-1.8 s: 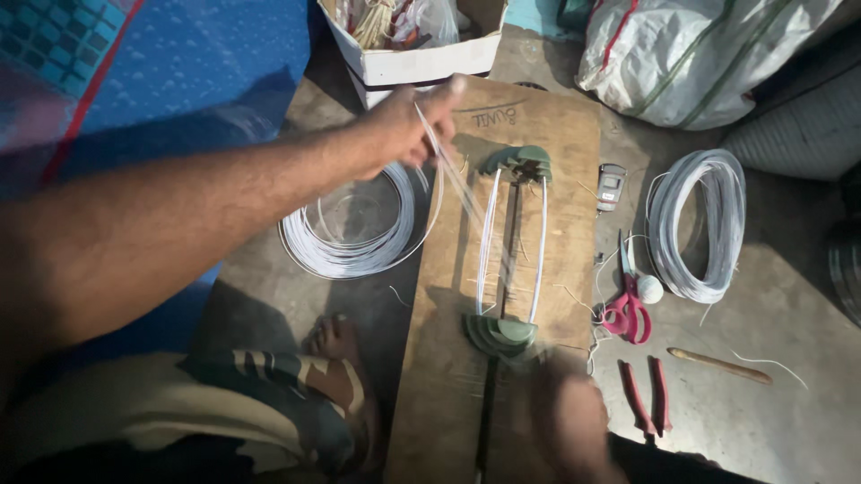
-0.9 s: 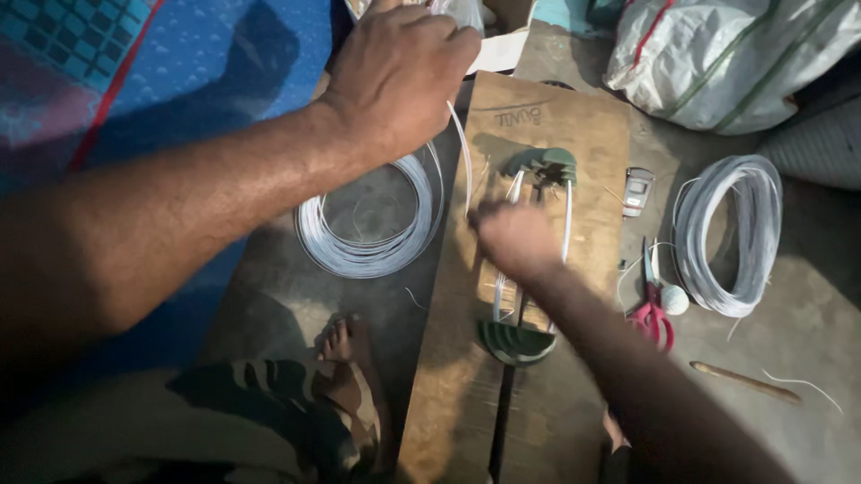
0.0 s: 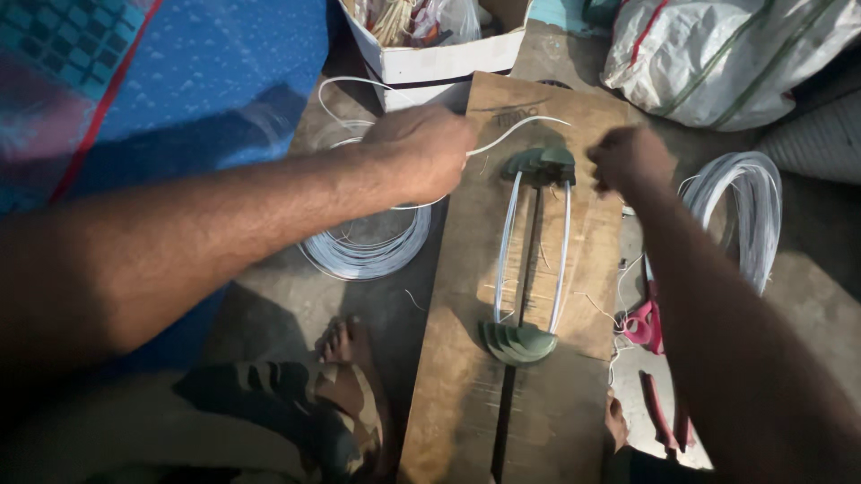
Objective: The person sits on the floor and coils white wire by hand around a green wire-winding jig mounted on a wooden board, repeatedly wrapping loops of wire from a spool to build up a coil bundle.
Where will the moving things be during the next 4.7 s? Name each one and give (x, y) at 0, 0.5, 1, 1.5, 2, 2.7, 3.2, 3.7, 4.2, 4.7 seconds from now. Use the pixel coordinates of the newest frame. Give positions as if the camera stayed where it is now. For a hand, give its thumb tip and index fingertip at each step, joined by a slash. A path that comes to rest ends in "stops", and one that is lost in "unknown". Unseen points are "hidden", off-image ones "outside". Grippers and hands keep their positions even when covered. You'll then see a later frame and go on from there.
white wire strand: (518, 125) (456, 189) (573, 188) (566, 174) (507, 153) (479, 173) (451, 283) (561, 173) (485, 135) (435, 253)
left hand: (443, 166)/(443, 163) (468, 97)/(464, 84) (493, 138)/(433, 162) (500, 161)/(488, 146) (467, 184)/(453, 191) (422, 244)/(431, 260) (439, 218)/(463, 222) (479, 165)/(453, 164) (450, 199)/(452, 194) (371, 274)/(380, 240)
right hand: (583, 148)/(587, 157) (481, 304)/(472, 291) (589, 317)/(586, 327) (589, 260)/(595, 266) (574, 168)/(586, 168) (523, 137)/(527, 131) (459, 395)/(460, 379) (597, 260)/(609, 268) (523, 140)/(544, 137) (460, 269)/(478, 268)

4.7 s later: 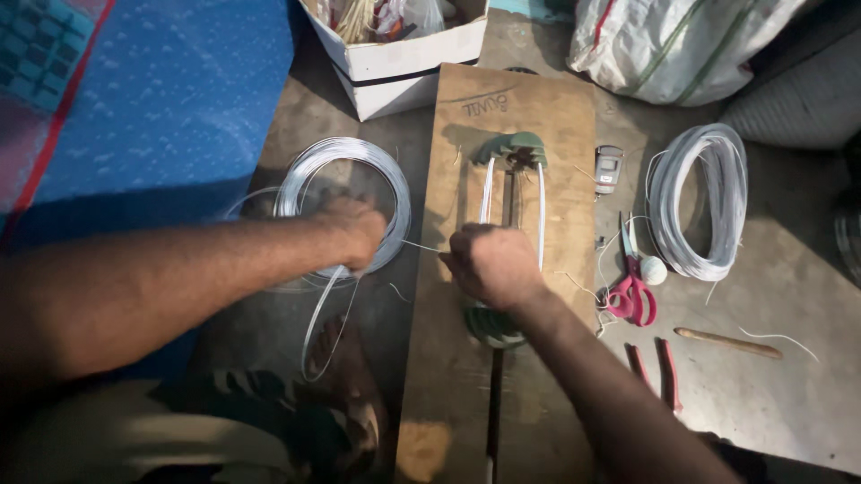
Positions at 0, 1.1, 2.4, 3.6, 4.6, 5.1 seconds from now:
white wire strand: (420, 246) (482, 178) (455, 229) (433, 238) (491, 142) (422, 157)
left hand: (358, 272)/(364, 238) (409, 76)/(422, 71) (406, 66)/(445, 63) (463, 101)/(452, 127) (444, 121)/(448, 117) (436, 86)/(429, 68)
right hand: (444, 259)/(462, 257) (590, 157)/(604, 156) (577, 289)/(578, 300) (462, 380)/(460, 362) (547, 150)/(553, 152) (449, 262)/(458, 246)

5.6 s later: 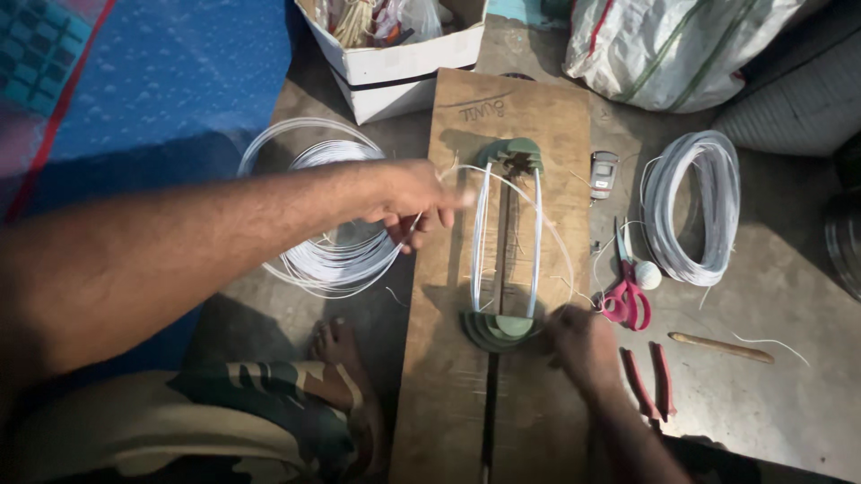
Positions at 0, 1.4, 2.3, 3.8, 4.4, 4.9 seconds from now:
white wire strand: (525, 196) (529, 195) (425, 152) (412, 187) (507, 187) (475, 123)
left hand: (472, 192)/(447, 219) (460, 152)/(442, 196) (416, 82)/(414, 73) (423, 78)/(411, 72) (394, 234)/(388, 230) (402, 138)/(404, 135)
right hand: (549, 316)/(551, 326) (554, 341)/(556, 349) (458, 225)/(460, 218) (451, 305)/(448, 289) (603, 235)/(610, 240) (509, 128)/(515, 126)

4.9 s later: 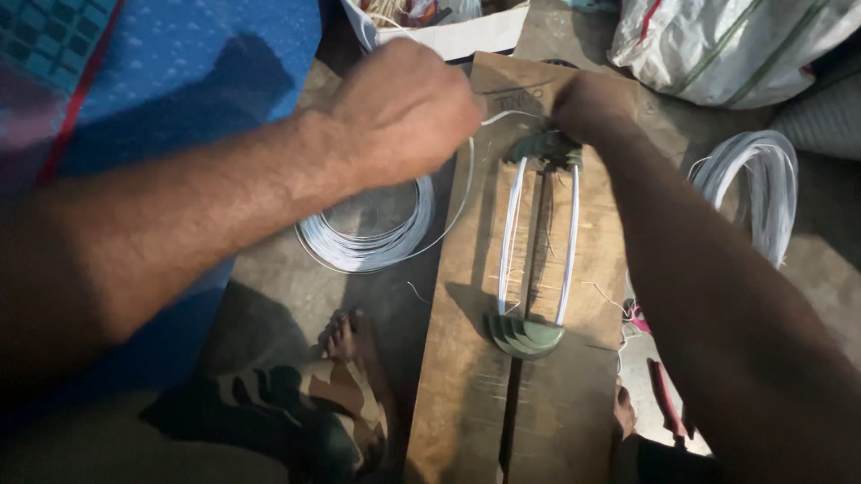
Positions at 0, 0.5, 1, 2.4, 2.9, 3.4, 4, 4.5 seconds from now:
white wire strand: (509, 113) (452, 228) (528, 204) (484, 246) (536, 151) (460, 178) (523, 239) (529, 212)
left hand: (432, 127)/(433, 124) (497, 84)/(477, 89) (452, 227)/(430, 223) (514, 140)/(479, 149) (428, 217)/(427, 217) (478, 127)/(476, 122) (547, 172)/(520, 181) (452, 260)/(443, 263)
right hand: (544, 120)/(550, 118) (469, 403)/(474, 388) (601, 289)/(603, 299) (517, 399)/(523, 384) (609, 174)/(622, 180) (514, 139)/(528, 130) (544, 369)/(550, 363) (582, 287)/(589, 295)

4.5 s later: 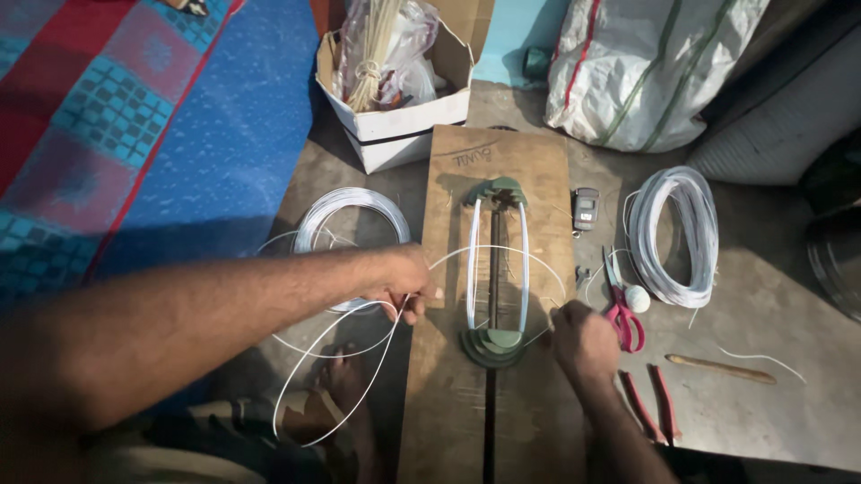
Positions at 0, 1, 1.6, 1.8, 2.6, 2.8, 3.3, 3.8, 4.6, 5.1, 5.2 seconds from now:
white wire strand: (498, 247) (435, 210) (439, 303) (503, 275) (485, 207) (446, 208) (425, 211) (373, 296) (476, 238) (480, 162) (459, 173)
left hand: (435, 294)/(427, 299) (408, 238)/(429, 236) (429, 214)/(451, 215) (444, 223)/(451, 218) (405, 278)/(406, 276) (377, 255)/(386, 263) (367, 247)/(382, 217) (402, 230)/(408, 223) (356, 294)/(371, 250) (401, 159)/(399, 171) (401, 142)/(406, 157)
right hand: (555, 310)/(563, 318) (473, 187)/(479, 182) (477, 423)/(476, 407) (539, 363)/(547, 372) (565, 202)/(574, 203) (550, 175)/(558, 178) (473, 207)/(476, 191) (447, 377)/(440, 352) (563, 326)/(555, 335) (562, 202)/(569, 209) (533, 192)/(537, 200)

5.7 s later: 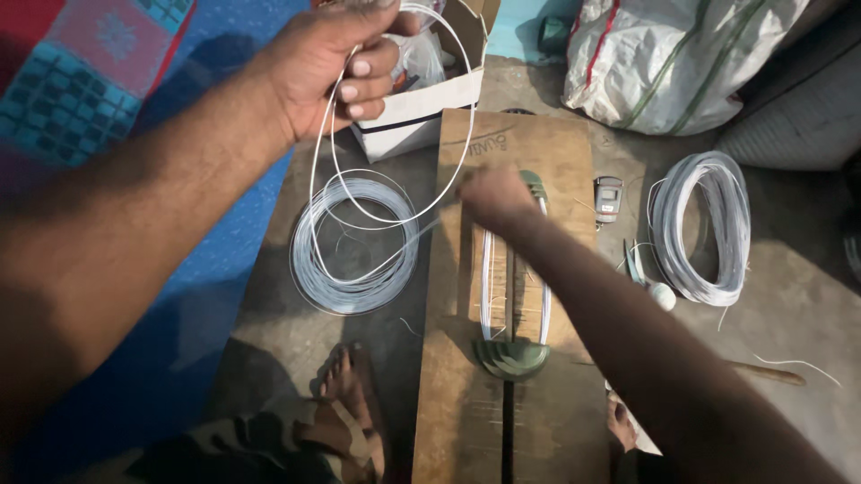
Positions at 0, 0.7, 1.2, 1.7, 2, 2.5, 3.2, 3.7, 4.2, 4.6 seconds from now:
white wire strand: (323, 262) (478, 252) (434, 178) (342, 254) (405, 248) (534, 248) (481, 169) (409, 237) (518, 236) (504, 172)
left hand: (384, 3)/(409, 35) (461, 155)/(459, 163) (423, 47)/(438, 83) (429, 20)/(445, 54) (428, 76)/(433, 91) (465, 208)/(459, 202) (385, 230)/(381, 234) (360, 204)/(366, 202) (463, 143)/(449, 179) (440, 239)/(434, 246)
right hand: (474, 200)/(475, 201) (531, 385)/(536, 380) (554, 200)/(555, 206) (470, 267)/(466, 249) (452, 387)/(457, 384) (562, 342)/(565, 355) (539, 171)/(542, 176) (447, 267)/(457, 258) (570, 368)/(567, 373) (583, 200)/(596, 205)

